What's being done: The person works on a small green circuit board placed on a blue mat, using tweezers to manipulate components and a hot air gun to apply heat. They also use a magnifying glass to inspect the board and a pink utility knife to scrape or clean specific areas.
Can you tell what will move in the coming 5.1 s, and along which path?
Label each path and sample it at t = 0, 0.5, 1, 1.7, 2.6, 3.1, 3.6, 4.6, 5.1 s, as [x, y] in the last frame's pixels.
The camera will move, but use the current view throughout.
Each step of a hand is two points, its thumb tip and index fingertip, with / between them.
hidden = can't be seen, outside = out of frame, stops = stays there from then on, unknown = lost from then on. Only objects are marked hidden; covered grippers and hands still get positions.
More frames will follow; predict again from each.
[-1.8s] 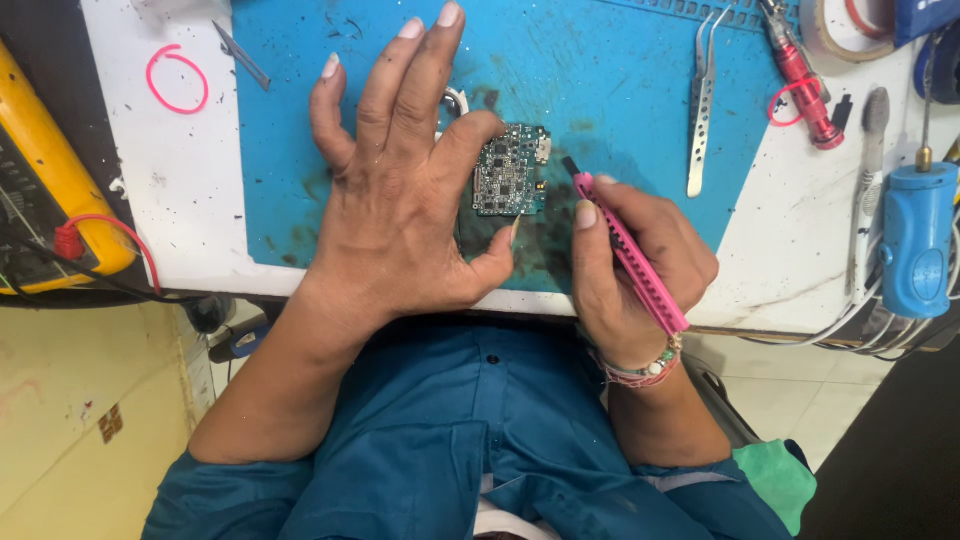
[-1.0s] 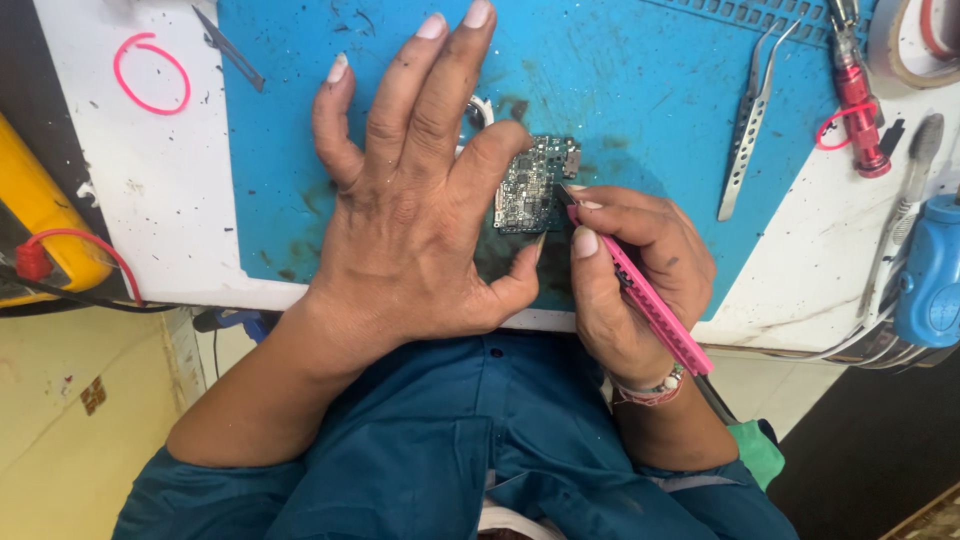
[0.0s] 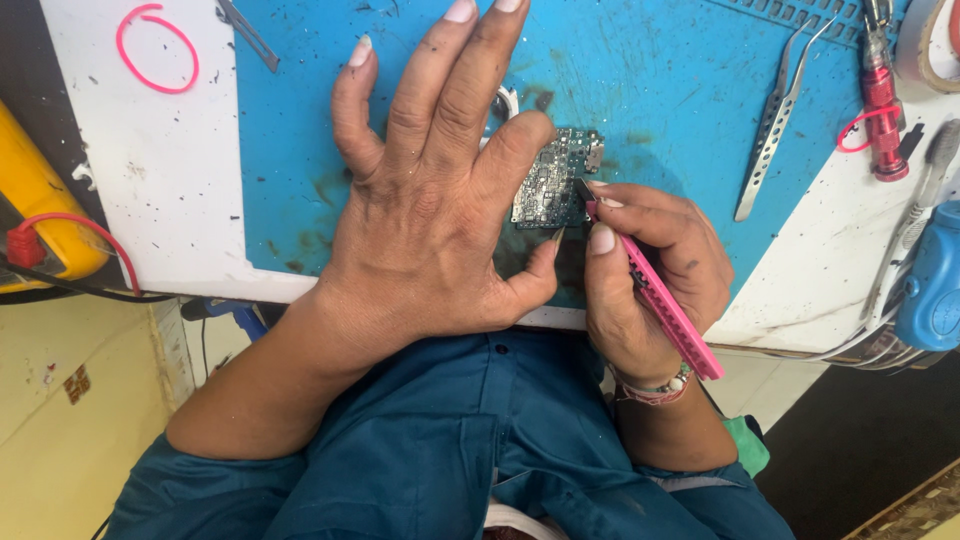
pink utility knife: [651, 288] [638, 286] [642, 286] [637, 284] [707, 284] [915, 130] [843, 124] stops
curved metal tweezers: [773, 123] [773, 123] [773, 123] [773, 123] [773, 123] [773, 123] [830, 152] [697, 198] [697, 198]
left hand: [545, 234]/[537, 142] [547, 231]/[531, 136] [548, 229]/[524, 136] [549, 231]/[520, 137] [553, 235]/[523, 142] [553, 241]/[526, 146] [538, 255]/[533, 152] stops
right hand: [603, 223]/[608, 221] [589, 220]/[600, 212] [596, 218]/[602, 206] [595, 216]/[598, 205] [673, 237]/[680, 221] [800, 195]/[853, 179] [811, 239]/[838, 234] [672, 209]/[675, 177] [666, 196]/[659, 193]

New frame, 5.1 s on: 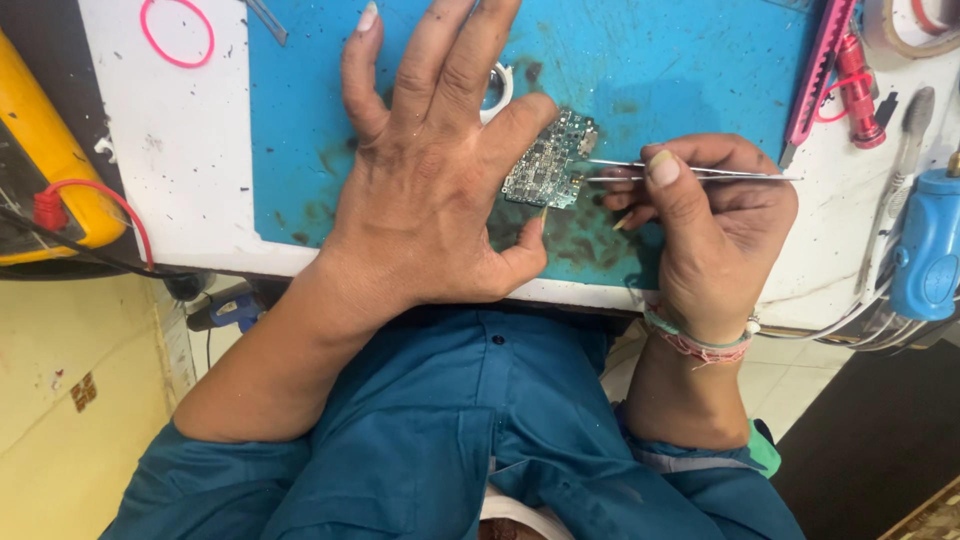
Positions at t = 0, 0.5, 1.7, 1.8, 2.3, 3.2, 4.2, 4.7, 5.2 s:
small green circuit board: [550, 158] [548, 157] [550, 157] [550, 157] [550, 157] [550, 158] [555, 158] [642, 126] [642, 126]
curved metal tweezers: [690, 172] [683, 168] [688, 176] [685, 176] [682, 177] [684, 179] [688, 184] [627, 202] [760, 110]
left hand: [539, 218]/[541, 120] [540, 218]/[539, 121] [535, 220]/[542, 120] [535, 222]/[542, 120] [535, 221]/[542, 118] [534, 221]/[541, 120] [543, 223]/[545, 128] [575, 234]/[573, 217] [672, 187]/[643, 93]
right hand: [659, 151]/[653, 154] [649, 152]/[644, 150] [656, 154]/[652, 168] [653, 156]/[647, 169] [651, 159]/[648, 170] [650, 160]/[649, 173] [657, 170]/[657, 176] [632, 224]/[633, 207] [803, 131]/[815, 94]

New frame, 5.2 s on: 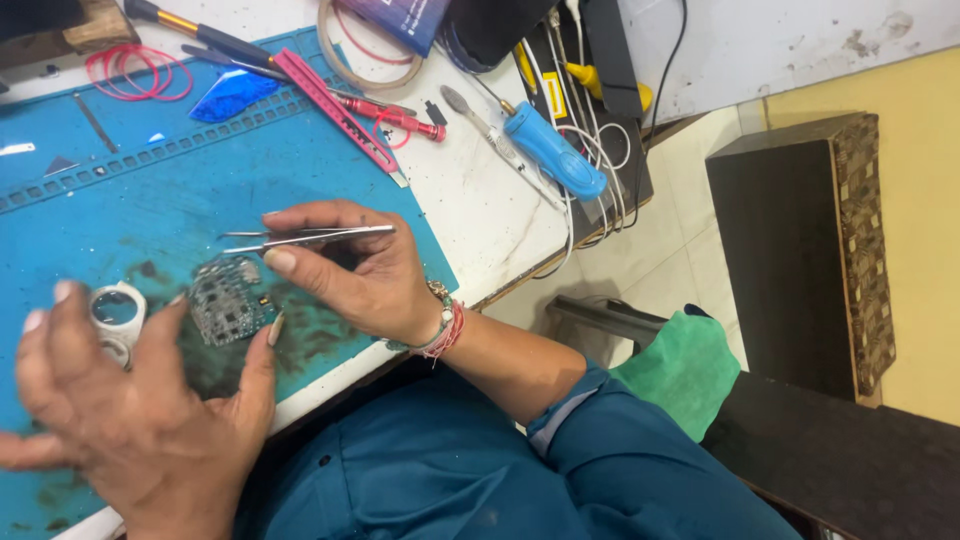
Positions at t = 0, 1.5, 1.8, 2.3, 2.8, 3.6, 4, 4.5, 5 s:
small green circuit board: [230, 300] [214, 339] stops
curved metal tweezers: [307, 237] [314, 325] [311, 324] [310, 324] [308, 328] [302, 334] [304, 335] [302, 339] [310, 338]
left hand: [267, 345]/[185, 321] [231, 383]/[165, 359] stops
right hand: [286, 262]/[277, 237] [287, 325]/[279, 315] [284, 324]/[276, 314] [282, 324]/[276, 313] [279, 329]/[273, 319] [274, 335]/[264, 326] [274, 334]/[265, 325] [273, 336]/[262, 328] [277, 338]/[274, 332]

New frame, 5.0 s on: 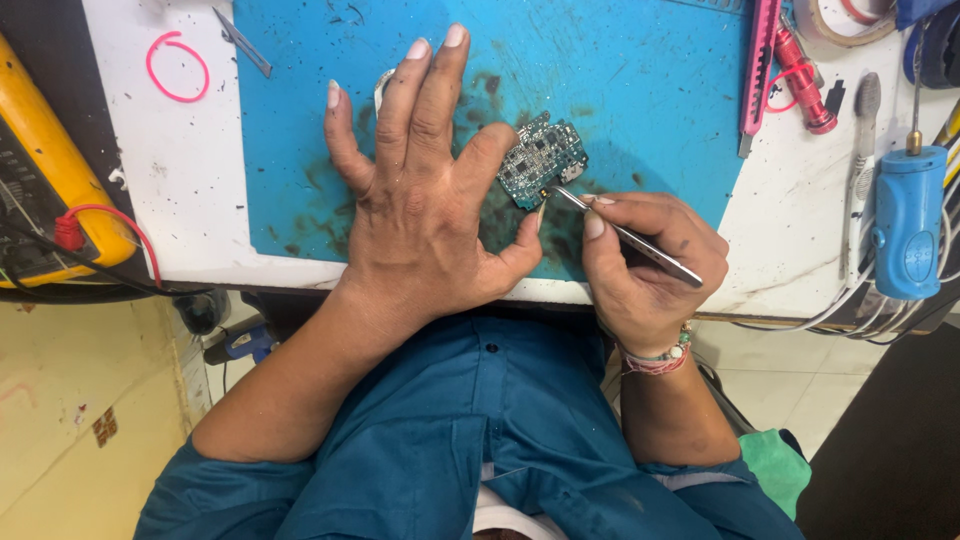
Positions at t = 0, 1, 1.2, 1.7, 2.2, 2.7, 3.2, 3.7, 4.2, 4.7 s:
curved metal tweezers: [630, 235] [627, 235] [628, 236] [628, 237] [639, 227] [660, 209] [638, 199] [651, 199] [660, 204] [647, 192]
left hand: [536, 213]/[500, 156] [532, 217]/[500, 155] [531, 217]/[499, 156] [530, 218]/[499, 156] [534, 215]/[501, 155] [529, 216]/[501, 157] [529, 218]/[501, 154] [524, 225]/[511, 168] [532, 223]/[504, 216] [531, 222]/[517, 143]
right hand: [597, 211]/[605, 204] [592, 212]/[600, 206] [594, 211]/[603, 208] [594, 212]/[603, 208] [615, 206]/[622, 193] [631, 192]/[656, 189] [604, 188]/[634, 180] [616, 188]/[648, 185] [633, 199]/[657, 192] [610, 184]/[642, 180]

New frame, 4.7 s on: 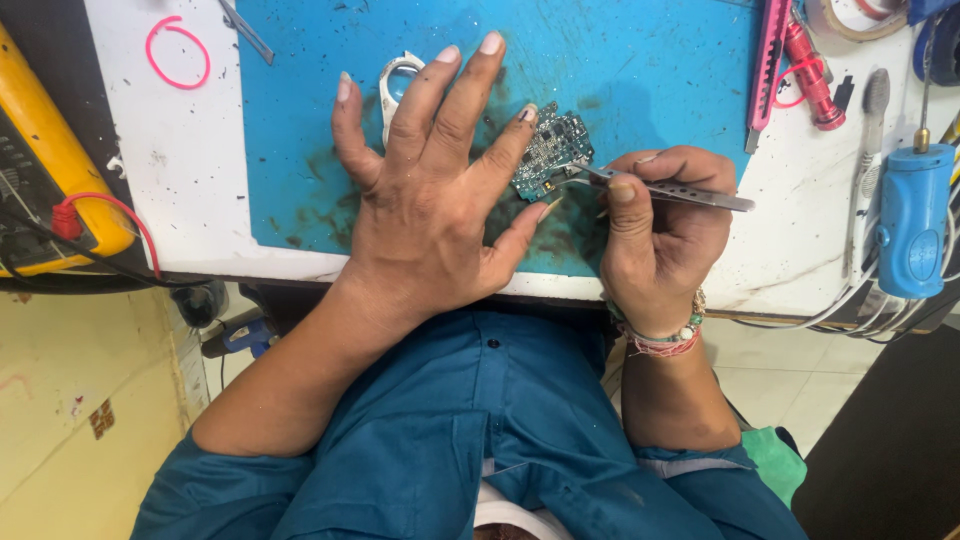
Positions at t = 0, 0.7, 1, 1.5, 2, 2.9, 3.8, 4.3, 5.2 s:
curved metal tweezers: [657, 187] [650, 182] [640, 185] [632, 221] [667, 176] [640, 218] [631, 218] stops
left hand: [538, 216]/[525, 134] [538, 212]/[529, 138] [536, 212]/[527, 141] [534, 226]/[535, 208] [542, 213]/[515, 134] [528, 205]/[507, 147] stops
right hand: [619, 179]/[652, 175] [611, 175]/[640, 169] [598, 178]/[620, 171] [596, 214]/[616, 200] [656, 171]/[669, 148] [606, 195]/[610, 185] [599, 196]/[602, 186] stops

